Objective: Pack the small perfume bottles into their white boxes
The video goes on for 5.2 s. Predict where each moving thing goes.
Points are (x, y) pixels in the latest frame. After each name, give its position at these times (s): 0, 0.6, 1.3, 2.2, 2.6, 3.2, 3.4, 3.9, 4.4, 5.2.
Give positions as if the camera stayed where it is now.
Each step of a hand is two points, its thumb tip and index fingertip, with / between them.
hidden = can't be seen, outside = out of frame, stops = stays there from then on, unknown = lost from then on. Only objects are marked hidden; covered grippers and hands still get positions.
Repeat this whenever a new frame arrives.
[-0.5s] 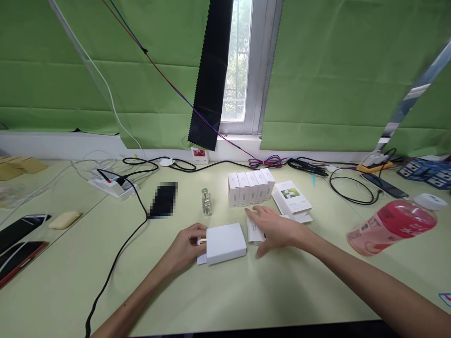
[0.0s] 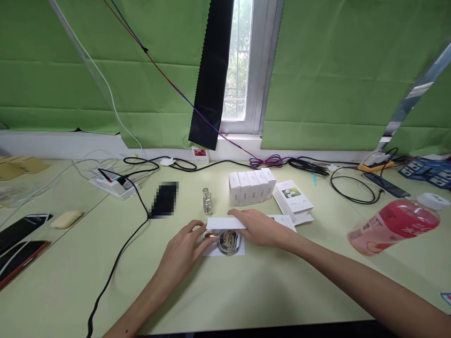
round glass perfume bottle with gold cap and dark label: (227, 241) (231, 241) (202, 229) (191, 212) (197, 207) (197, 205) (198, 203) (199, 196) stops
white folded cardboard insert: (225, 225) (234, 223) (230, 236) (229, 237) (231, 235) (231, 241) (232, 235) (241, 206) (239, 216) (237, 222)
white perfume box with dark yellow picture: (282, 223) (282, 223) (282, 223) (282, 223) (282, 223) (282, 223) (282, 223) (282, 223) (282, 223) (278, 232)
left hand: (213, 236)/(213, 233) (233, 247)/(225, 225) (209, 234)/(200, 218) (195, 218)/(194, 202) (200, 213)/(199, 194) (201, 214)/(199, 187) (201, 212)/(198, 185) (218, 217)/(220, 189) (238, 217)/(233, 210) (237, 220)/(230, 214)
right hand: (235, 227)/(232, 224) (246, 221)/(245, 225) (254, 227)/(248, 229) (248, 217)/(243, 213) (250, 218)/(243, 211) (249, 220)/(240, 212) (251, 216)/(243, 210) (255, 203)/(250, 200) (248, 196)/(257, 215) (270, 244)/(261, 223)

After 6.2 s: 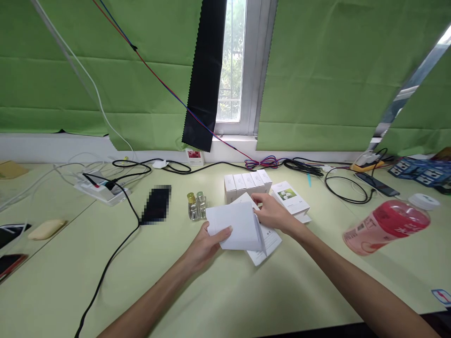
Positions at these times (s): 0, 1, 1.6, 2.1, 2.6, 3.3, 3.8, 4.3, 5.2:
white folded cardboard insert: (233, 226) (206, 201) (204, 199) (226, 221) (253, 215) (289, 198) stops
white perfume box with dark yellow picture: (262, 239) (232, 214) (236, 216) (243, 252) (269, 247) (292, 218) stops
white perfume box with pink picture: (230, 188) (230, 188) (230, 188) (230, 188) (230, 188) (230, 188) (230, 188) (231, 191) (244, 232)
left hand: (232, 227)/(232, 218) (205, 203)/(203, 193) (205, 204)/(199, 197) (229, 223)/(207, 195) (228, 220)/(218, 203) (234, 223)/(234, 229) (238, 214)/(239, 211) (235, 196)/(234, 173) (249, 244)/(248, 216)
right hand: (245, 210)/(250, 212) (235, 214)/(233, 210) (245, 226)/(233, 199) (240, 228)/(233, 218) (263, 216)/(254, 205) (290, 201)/(291, 198) (288, 202)/(293, 199) (291, 198)/(292, 191) (250, 263)/(235, 209)

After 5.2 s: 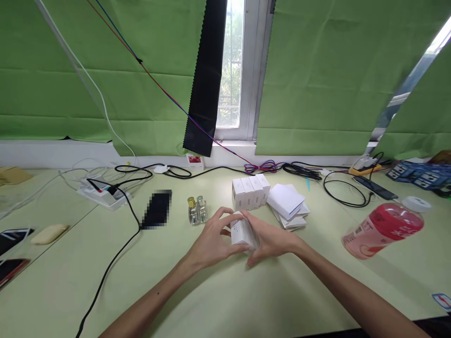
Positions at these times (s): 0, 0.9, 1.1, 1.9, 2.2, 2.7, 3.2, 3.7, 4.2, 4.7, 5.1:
white perfume box with pink picture: (242, 234) (236, 236) (235, 238) (237, 237) (238, 238) (240, 238) (240, 244) stops
round glass perfume bottle with gold cap and pink label: hidden hidden hidden hidden hidden hidden hidden (219, 242) (212, 246) (201, 245) (213, 229)
left hand: (249, 247)/(247, 220) (224, 235)/(224, 239) (226, 236)/(224, 244) (225, 236)/(224, 241) (224, 232)/(225, 239) (225, 251)/(231, 242) (233, 252)/(238, 241) (223, 245)/(218, 243) (201, 249)/(197, 247) (190, 241)/(189, 238) (213, 217)/(218, 217)
right hand: (249, 267)/(235, 213) (244, 258)/(234, 224) (244, 260)/(233, 225) (246, 263)/(233, 221) (245, 265)/(231, 224) (247, 266)/(233, 223) (248, 270)/(236, 230) (254, 268)/(244, 231) stops

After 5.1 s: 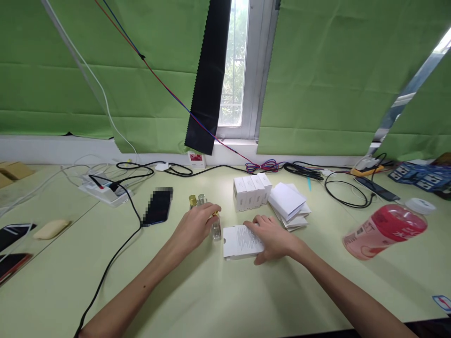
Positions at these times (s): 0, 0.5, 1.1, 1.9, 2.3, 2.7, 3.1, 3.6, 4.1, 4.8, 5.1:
white perfume box with pink picture: (243, 241) (243, 239) (245, 241) (238, 241) (233, 231) (230, 233) (234, 230) (208, 217) (193, 219) (231, 197) (232, 198)
round glass perfume bottle with gold cap and pink label: (216, 227) (213, 199) (213, 204) stops
white folded cardboard insert: hidden hidden hidden hidden hidden hidden hidden (230, 236) (232, 236) (242, 204) (234, 206)
left hand: (215, 215)/(219, 215) (215, 212)/(221, 215) (210, 233)/(207, 244) (231, 266)/(230, 219) (235, 245)/(233, 209) (230, 251)/(228, 213) (227, 245)/(232, 217) (208, 223)/(206, 235) (196, 218)/(197, 217) (223, 198)/(234, 196) (240, 210)/(237, 204)
right hand: (256, 267)/(245, 229) (254, 267)/(245, 227) (256, 230)/(259, 246) (244, 202)/(238, 234) (246, 222)/(242, 223) (252, 219)/(243, 218) (253, 212)/(241, 208) (241, 221)/(239, 214) (239, 256)/(239, 221) unknown

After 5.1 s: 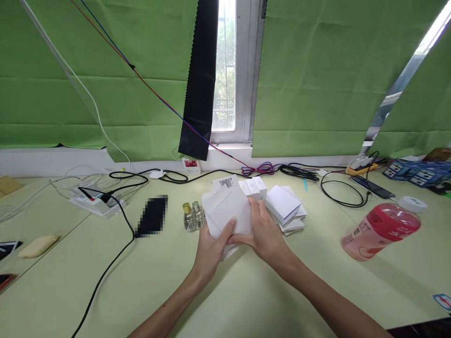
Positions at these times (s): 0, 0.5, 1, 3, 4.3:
white perfume box with pink picture: (225, 205) (236, 209) (287, 225) (284, 221) hidden
white folded cardboard insert: (228, 213) (239, 220) (291, 227) (290, 227) hidden
white perfume box with printed text: (244, 187) (244, 187) (244, 187) (240, 204) (238, 225)
white perfume box: (251, 187) (251, 187) (251, 187) (248, 200) (248, 221)
white perfume box: (256, 187) (256, 187) (256, 187) (256, 192) (256, 218)
white perfume box: (262, 188) (262, 188) (262, 188) (262, 190) (263, 218)
left hand: (234, 218)/(232, 211) (238, 216)/(238, 212) (287, 218)/(282, 215) (261, 204)/(254, 176) (258, 232)/(265, 202)
right hand: (226, 237)/(242, 204) (285, 188)/(296, 179) (291, 219)/(289, 209) (276, 211)/(281, 202) unknown

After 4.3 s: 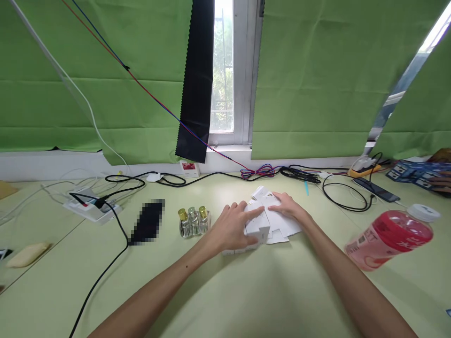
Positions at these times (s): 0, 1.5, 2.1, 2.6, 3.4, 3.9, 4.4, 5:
white perfume box with printed text: (236, 235) (240, 245) (234, 238) (229, 252) (226, 261) (232, 258) (232, 262) (231, 262)
white perfume box: (247, 230) (251, 242) (245, 238) (243, 236) (240, 229) stops
white perfume box: (254, 228) (262, 240) (258, 237) (256, 236) (256, 226) stops
white perfume box: (263, 227) (274, 238) (271, 237) (269, 237) (274, 226) stops
left hand: (257, 241)/(265, 208) (266, 254)/(276, 221) (243, 259)/(249, 210) (239, 270)/(239, 236) (231, 274)/(229, 239) (234, 279)/(222, 242) (211, 259)/(213, 257) (212, 264)/(216, 263)

